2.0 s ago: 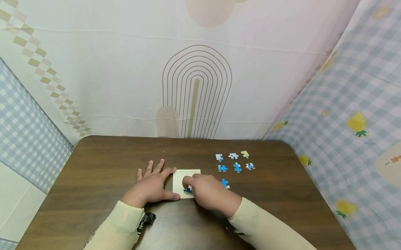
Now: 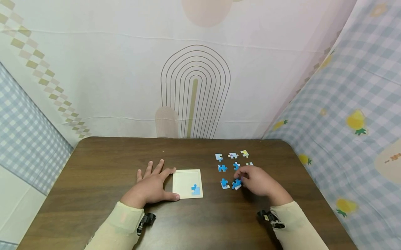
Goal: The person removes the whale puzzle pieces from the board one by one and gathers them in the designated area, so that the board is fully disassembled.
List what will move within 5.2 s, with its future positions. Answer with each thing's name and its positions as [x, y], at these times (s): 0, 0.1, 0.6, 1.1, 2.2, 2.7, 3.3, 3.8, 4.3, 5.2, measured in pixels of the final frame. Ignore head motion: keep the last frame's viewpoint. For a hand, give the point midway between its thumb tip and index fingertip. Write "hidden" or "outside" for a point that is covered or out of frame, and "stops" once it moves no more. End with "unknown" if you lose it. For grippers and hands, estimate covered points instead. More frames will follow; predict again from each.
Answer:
right hand: [239, 178] [240, 179] [238, 184] [243, 184] [236, 177] [206, 186] [195, 191] [197, 192] [196, 192] [200, 183]

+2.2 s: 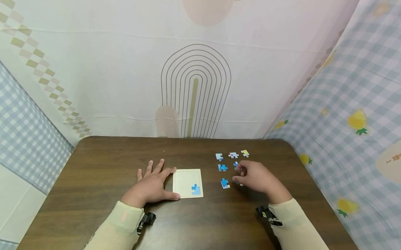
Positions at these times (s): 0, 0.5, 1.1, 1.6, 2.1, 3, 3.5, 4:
light blue corner puzzle piece: [196, 190] [196, 190] [196, 190] [196, 190] [195, 188] [201, 184] [227, 174] [251, 166]
right hand: [236, 176] [206, 185] [195, 191] [197, 192] [196, 191] [200, 183] [224, 166] [251, 162]

